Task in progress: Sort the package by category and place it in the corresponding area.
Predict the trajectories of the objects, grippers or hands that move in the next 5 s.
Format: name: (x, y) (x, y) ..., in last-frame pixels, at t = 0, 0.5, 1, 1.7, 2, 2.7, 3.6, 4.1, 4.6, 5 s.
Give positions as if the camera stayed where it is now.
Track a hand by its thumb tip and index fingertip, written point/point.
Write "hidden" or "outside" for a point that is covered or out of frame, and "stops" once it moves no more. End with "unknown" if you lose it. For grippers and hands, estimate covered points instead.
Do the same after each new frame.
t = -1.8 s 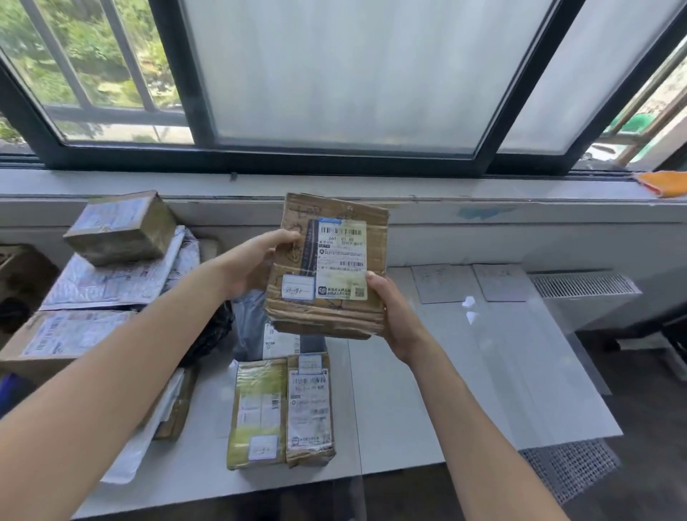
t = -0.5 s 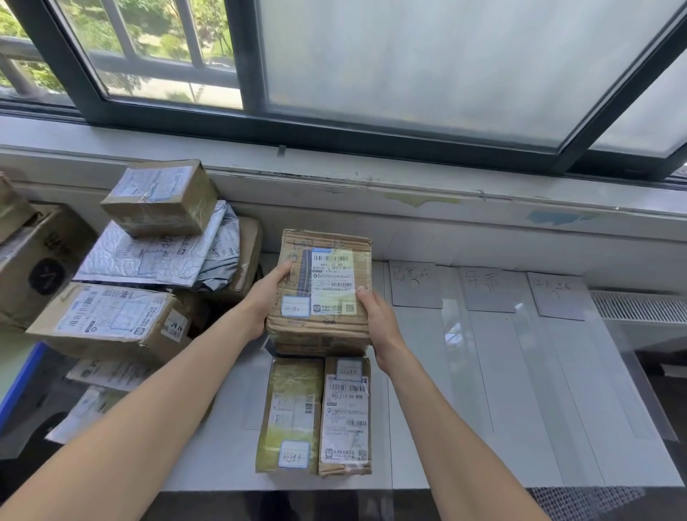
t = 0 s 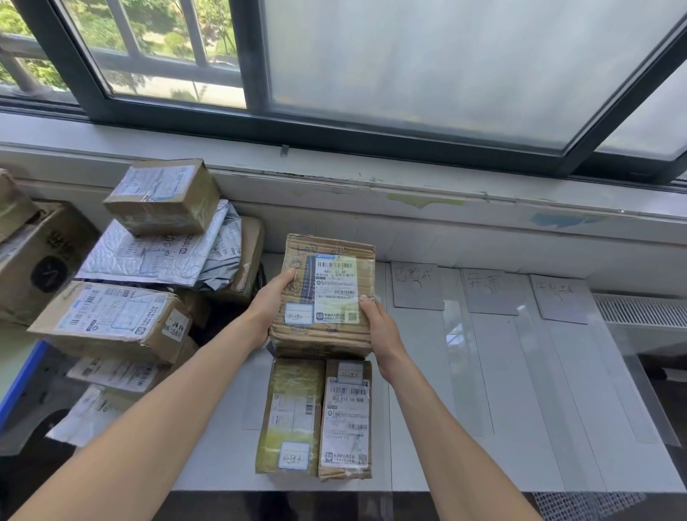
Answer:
small cardboard box with white label: (163, 197) (163, 197) (170, 193) (164, 188) (172, 166) (367, 191) (525, 297) (533, 328) (512, 343) (510, 343)
left hand: (296, 272)/(312, 282) (267, 211)/(256, 199) (172, 191)/(161, 166) (126, 177)/(126, 181) (116, 143)/(125, 142) (354, 160)/(347, 175) (512, 273)/(497, 270) (514, 323)/(503, 313) (493, 342)/(482, 330) (489, 340)/(480, 328)
right hand: (361, 301)/(349, 301) (330, 236)/(355, 213) (186, 198)/(200, 161) (184, 182)/(199, 202) (191, 170)/(212, 185) (394, 216)/(386, 218) (546, 300)/(530, 296) (555, 326)/(543, 322) (532, 340)/(522, 336) (530, 339)/(523, 335)

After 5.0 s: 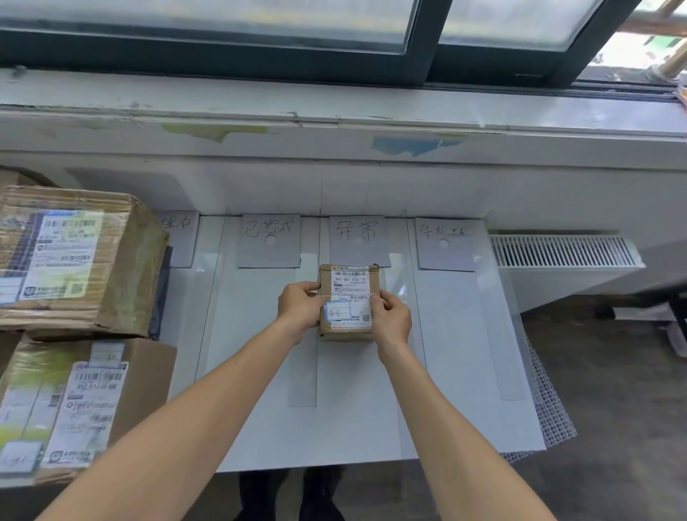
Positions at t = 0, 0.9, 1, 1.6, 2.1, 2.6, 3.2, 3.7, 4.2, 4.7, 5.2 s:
white padded mailer: outside outside outside outside outside outside outside outside (175, 178) (291, 215) (333, 239)
left hand: (324, 300)/(322, 287) (194, 178)/(163, 134) (139, 165)/(99, 118) outside outside outside outside outside (95, 181)/(99, 183) (223, 213)/(221, 208) (267, 231)/(268, 231)
right hand: (377, 295)/(376, 291) (226, 179)/(246, 134) (170, 165)/(192, 117) outside outside outside outside (51, 162)/(75, 163) (222, 228)/(233, 221) (335, 260)/(349, 250) (379, 260)/(384, 259)

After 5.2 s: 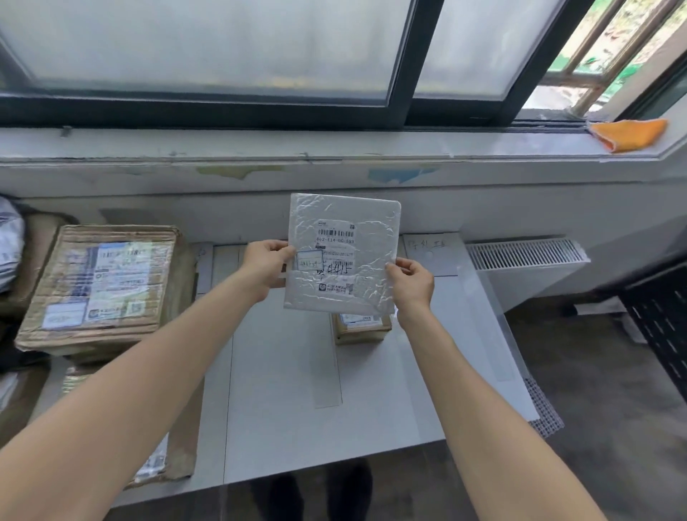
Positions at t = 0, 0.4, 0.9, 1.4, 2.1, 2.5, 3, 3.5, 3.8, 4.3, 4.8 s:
white padded mailer: (343, 254) (384, 261) (446, 283) (449, 301) (445, 296) stops
crumpled gray plastic mailer bag: (9, 242) (9, 242) (9, 242) (9, 242) (9, 242) (9, 242) (9, 242) (9, 242) (9, 242) outside outside
left hand: (293, 249)/(294, 249) (345, 259)/(343, 258) (418, 275)/(417, 274) (430, 297)/(433, 299) (431, 264)/(416, 259) (371, 227)/(348, 210) (163, 192)/(126, 163) outside outside outside outside
right hand: (387, 265)/(390, 264) (434, 264)/(438, 261) (494, 285)/(494, 284) (504, 298)/(497, 296) (474, 264)/(475, 255) (411, 220)/(411, 199) (226, 193)/(227, 162) outside outside outside/(24, 223) outside

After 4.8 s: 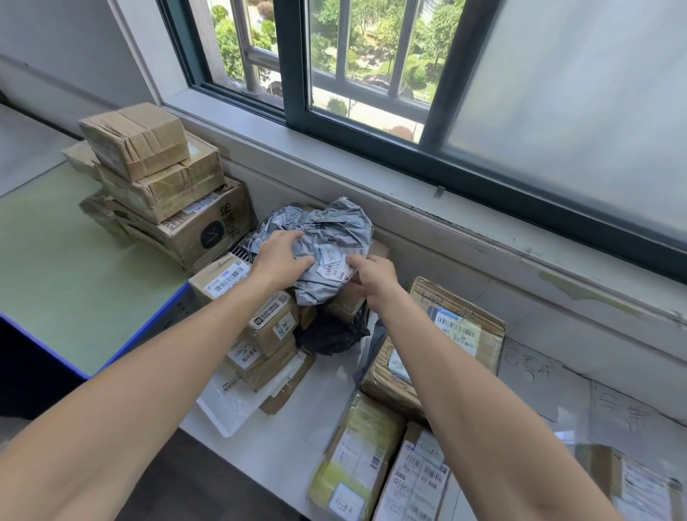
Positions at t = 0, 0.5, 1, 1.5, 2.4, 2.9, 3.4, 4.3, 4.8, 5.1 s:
crumpled gray plastic mailer bag: (319, 247) (357, 199) (448, 253) (540, 322) outside outside outside outside stops
left hand: (315, 256)/(301, 230) (337, 218)/(337, 221) (413, 266)/(416, 259) (540, 322)/(501, 284) outside outside outside outside (552, 311)/(530, 261) (380, 256)/(360, 214)
right hand: (347, 262)/(347, 262) (372, 253)/(374, 251) (494, 265)/(505, 256) (581, 345)/(579, 334) outside outside outside outside (597, 335)/(615, 295) (431, 269)/(447, 229)

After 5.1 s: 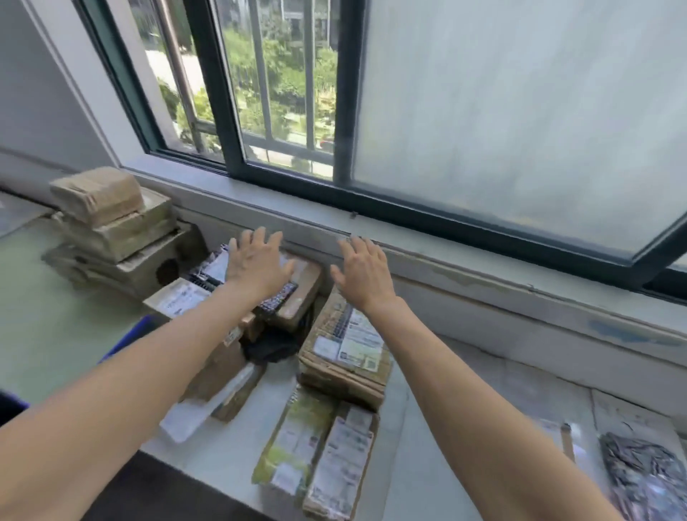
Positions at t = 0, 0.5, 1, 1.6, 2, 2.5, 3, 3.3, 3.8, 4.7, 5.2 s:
narrow cardboard box with white label: (185, 303) (207, 319) (208, 295) (278, 237) (362, 267) (421, 296) (456, 317) (504, 353) (623, 442) (599, 472) (593, 474)
left hand: (295, 260)/(278, 231) (185, 276)/(171, 265) (169, 270)/(159, 265) (263, 222)/(267, 220) (353, 259)/(356, 250) (419, 291)/(412, 270) (464, 312)/(450, 292) (511, 344)/(492, 328) (631, 424)/(618, 423) (600, 456)/(583, 449) (588, 461)/(576, 449)
right hand: (333, 264)/(343, 236) (219, 291)/(238, 265) (193, 316)/(222, 270) (293, 239)/(299, 246) (381, 273)/(386, 271) (449, 308)/(450, 297) (488, 331)/(487, 322) (543, 357)/(520, 353) (669, 448)/(660, 438) (640, 473)/(635, 463) (629, 474)/(622, 461)

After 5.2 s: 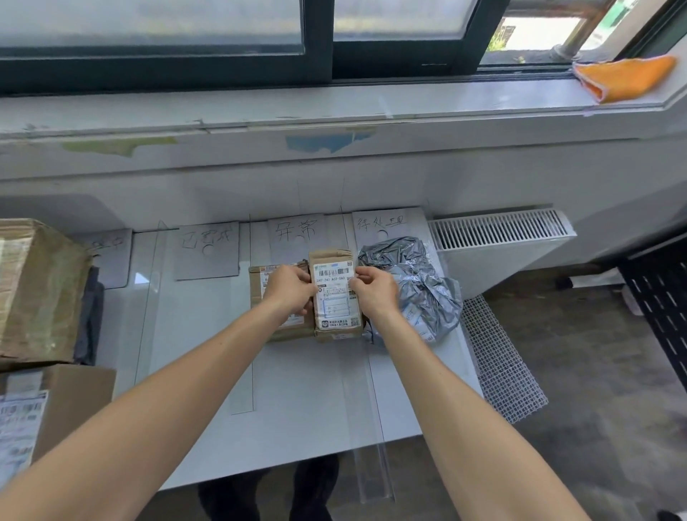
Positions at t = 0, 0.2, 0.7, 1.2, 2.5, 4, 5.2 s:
narrow cardboard box with white label: (336, 293) (335, 295) (335, 293) (322, 298) stops
black bubble mailer: outside outside outside outside outside outside (357, 273)
left hand: (314, 288)/(310, 281) (305, 279)/(292, 261) (292, 287)/(255, 266) (270, 249)/(242, 213) outside outside (320, 269)/(318, 262)
right hand: (353, 279)/(353, 270) (351, 281)/(353, 269) (351, 280)/(354, 269) (311, 251)/(327, 218) outside outside (384, 272)/(389, 265)

